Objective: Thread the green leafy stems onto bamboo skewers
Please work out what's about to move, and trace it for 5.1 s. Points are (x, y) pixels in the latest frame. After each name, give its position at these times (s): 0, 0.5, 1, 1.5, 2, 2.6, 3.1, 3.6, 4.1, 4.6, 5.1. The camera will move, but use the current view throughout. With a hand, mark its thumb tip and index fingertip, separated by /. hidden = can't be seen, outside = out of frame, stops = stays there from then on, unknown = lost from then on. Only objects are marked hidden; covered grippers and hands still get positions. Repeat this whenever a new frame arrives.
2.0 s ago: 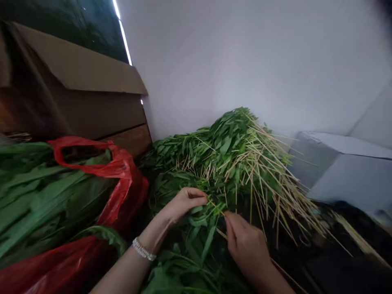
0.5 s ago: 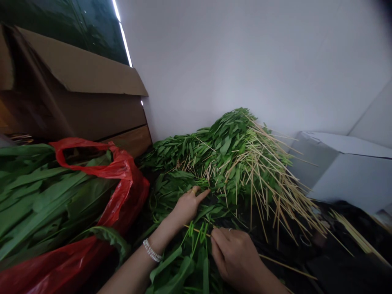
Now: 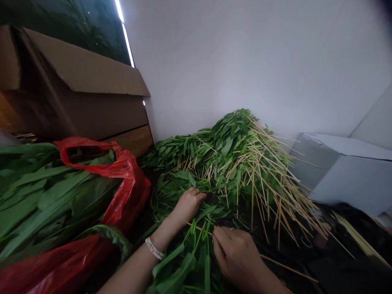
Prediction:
bamboo skewer loaded with greens: (207, 232) (214, 217) (221, 209) (221, 209) (221, 211) (221, 212) (220, 211) (220, 212) (220, 212) (209, 227) (209, 227)
green leafy stem: (194, 204) (190, 202) (197, 205) (197, 205) (198, 207) (199, 209) (199, 211) (200, 213) (200, 216) hidden hidden
left hand: (201, 199)/(208, 196) (198, 189)/(200, 187) (207, 192)/(209, 191) (207, 193)/(210, 191) (209, 196)/(212, 196) (211, 200)/(210, 198) (212, 204)/(211, 199) (213, 207)/(215, 200) (216, 208)/(215, 207) (206, 197)/(211, 195) (204, 207)/(205, 206)
right hand: (218, 236)/(216, 246) (224, 225)/(220, 231) (231, 218)/(225, 219) (231, 217)/(225, 219) (229, 219)/(224, 220) (229, 220)/(223, 220) (230, 220)/(223, 219) (230, 220)/(222, 217) (229, 221)/(221, 220) (220, 234)/(217, 243) (220, 233)/(217, 240)

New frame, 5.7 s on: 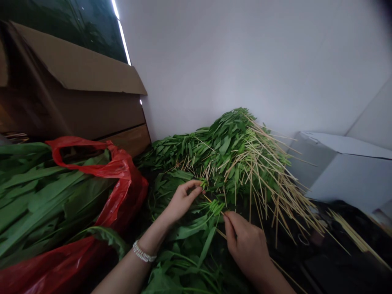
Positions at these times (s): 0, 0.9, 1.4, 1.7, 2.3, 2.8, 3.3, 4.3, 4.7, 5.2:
bamboo skewer loaded with greens: (219, 211) (220, 208) (221, 209) (221, 208) (221, 208) (222, 208) (220, 210) (217, 213) (216, 209) (209, 220)
green leafy stem: (195, 196) (197, 202) (200, 204) (197, 200) (197, 202) (198, 202) (196, 207) (198, 212) hidden hidden
left hand: (204, 188)/(206, 187) (207, 192)/(209, 195) (211, 196)/(212, 200) (206, 191)/(209, 186) (207, 192)/(211, 191) (208, 192)/(211, 193) (207, 196)/(209, 195) (210, 206)/(212, 203) (211, 209)/(213, 199) (208, 201)/(212, 201)
right hand: (228, 219)/(223, 219) (229, 218)/(224, 215) (229, 217)/(223, 217) (230, 217)/(224, 217) (230, 216)/(224, 215) (230, 216)/(224, 215) (229, 218)/(224, 221) (226, 221)/(220, 221) (225, 219)/(220, 216) (222, 231)/(215, 228)

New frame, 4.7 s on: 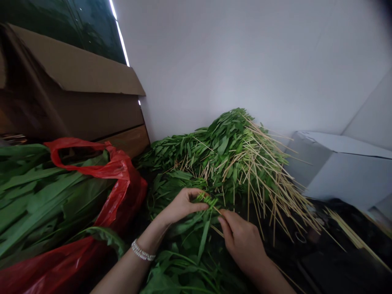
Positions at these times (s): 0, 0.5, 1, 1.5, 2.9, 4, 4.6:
bamboo skewer loaded with greens: (214, 208) (207, 219) (203, 236) (210, 267) (215, 209) (219, 203) (219, 204)
green leafy stem: hidden hidden hidden hidden (182, 187) (190, 197) (190, 197)
left hand: (209, 208)/(212, 198) (206, 201)/(210, 200) (209, 222)/(212, 225) (210, 228)/(215, 227) (189, 178)/(188, 174) (200, 189)/(200, 184) (199, 189)/(199, 184)
right hand: (223, 218)/(218, 215) (220, 230)/(213, 226) (214, 242)/(207, 239) (214, 240)/(210, 247) (225, 217)/(218, 215) (228, 213)/(221, 209) (227, 213)/(221, 209)

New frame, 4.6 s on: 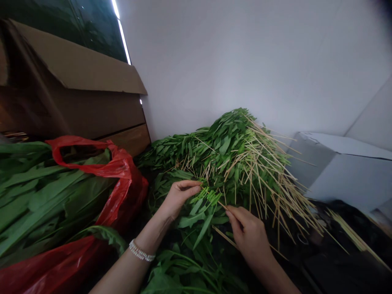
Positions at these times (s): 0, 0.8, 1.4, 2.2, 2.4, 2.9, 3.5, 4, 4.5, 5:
bamboo skewer loaded with greens: (221, 204) (221, 206) (218, 200) (223, 186) (226, 184) (260, 111) (255, 122) hidden hidden hidden
thin bamboo skewer: hidden hidden hidden hidden hidden hidden hidden hidden (242, 230) (288, 248)
green leafy stem: hidden hidden hidden hidden hidden hidden hidden hidden (206, 214) (200, 226)
left hand: (201, 189)/(201, 184) (203, 191)/(201, 189) (202, 191)/(201, 186) (203, 206)/(206, 201) (201, 205)/(204, 201) (200, 206)/(204, 204) (199, 203)/(203, 203) (194, 191)/(197, 191) (194, 188)/(194, 195) (186, 221)/(188, 220)
right hand: (230, 214)/(223, 209) (229, 215)/(222, 210) (230, 215)/(224, 206) (243, 207)/(236, 197) (247, 202)/(240, 190) (273, 120)/(267, 115) (270, 125)/(266, 124) (233, 215)/(227, 216) (243, 231)/(241, 236) (265, 241)/(255, 244)

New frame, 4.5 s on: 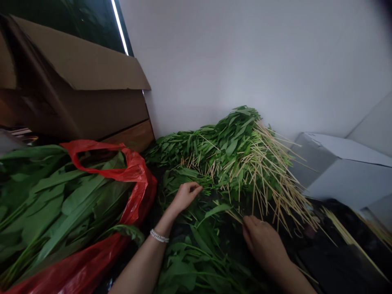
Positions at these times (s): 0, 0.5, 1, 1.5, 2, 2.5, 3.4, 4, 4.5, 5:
thin bamboo skewer: (246, 225) (287, 241) (270, 229) (250, 214) (246, 216) (247, 216) (245, 219) (243, 220) (264, 208) (258, 208)
green leafy stem: (214, 211) (208, 220) (199, 204) (197, 199) (198, 202) (199, 203) (200, 203) (206, 209) (224, 203) (221, 203)
left hand: (203, 187)/(202, 193) (195, 216)/(198, 215) (207, 191)/(207, 188) (205, 185)/(202, 183) (209, 188)/(206, 185) (209, 188)/(206, 185) (209, 187)/(207, 186) (218, 198)/(218, 197) (206, 191)/(209, 189) (204, 194)/(203, 189)
right hand: (247, 225)/(246, 230) (267, 234)/(257, 236) (257, 222)/(253, 222) (240, 209)/(235, 203) (239, 214)/(231, 202) (239, 213)/(232, 203) (237, 214)/(230, 204) (237, 215)/(230, 205) (257, 204)/(251, 196) (252, 205)/(247, 196)

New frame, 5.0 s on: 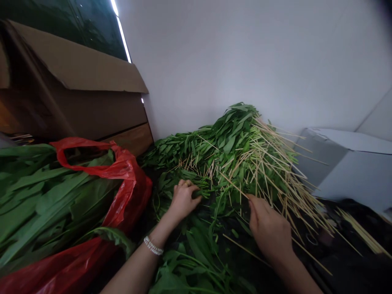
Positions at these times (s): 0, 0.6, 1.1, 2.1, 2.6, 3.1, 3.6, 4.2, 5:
thin bamboo skewer: (260, 209) (260, 208) (259, 209) (249, 215) (248, 216) (248, 218) (247, 219) (243, 222) (255, 213)
green leafy stem: (219, 206) (218, 206) (218, 205) (208, 211) (207, 212) (207, 214) (207, 215) (208, 220) (217, 212)
green leafy stem: hidden hidden (203, 199) (195, 192) (196, 194) (197, 196) (197, 198) (201, 208) (215, 204)
left hand: (201, 197)/(200, 191) (208, 203)/(210, 203) (208, 200)/(211, 201) (201, 183)/(203, 178) (201, 183)/(202, 178) (202, 185)/(202, 181) (203, 187)/(203, 183) (211, 197)/(211, 194) (210, 209)/(217, 207)
right hand: (253, 205)/(247, 197) (253, 205)/(247, 196) (251, 205)/(246, 196) (242, 213)/(234, 203) (240, 214)/(232, 203) (240, 214)/(231, 204) (239, 216)/(231, 205) (237, 217)/(228, 206) (249, 210)/(243, 203)

